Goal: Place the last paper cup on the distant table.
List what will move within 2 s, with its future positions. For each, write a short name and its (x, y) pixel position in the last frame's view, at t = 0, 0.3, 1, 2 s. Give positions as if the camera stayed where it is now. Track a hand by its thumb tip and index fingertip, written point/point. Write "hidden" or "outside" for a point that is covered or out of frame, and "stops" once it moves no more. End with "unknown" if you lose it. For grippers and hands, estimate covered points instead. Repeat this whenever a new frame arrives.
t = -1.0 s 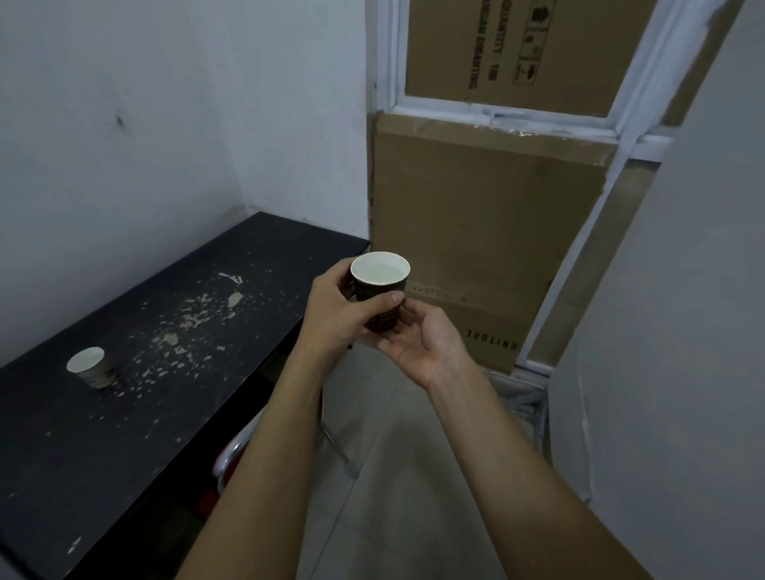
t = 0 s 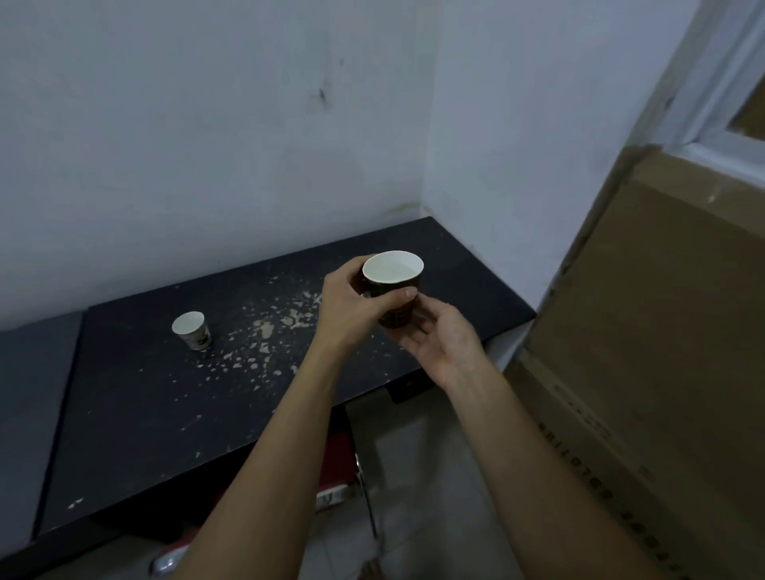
dark paper cup with white interior: (393, 286) (363, 250) (319, 230) (315, 289)
left hand: (412, 292)/(390, 259) (378, 253)/(357, 228) (329, 236)/(312, 219) (325, 297)/(310, 281)
right hand: (416, 298)/(402, 295) (376, 285)/(373, 253) (320, 251)/(323, 229) (321, 302)/(318, 287)

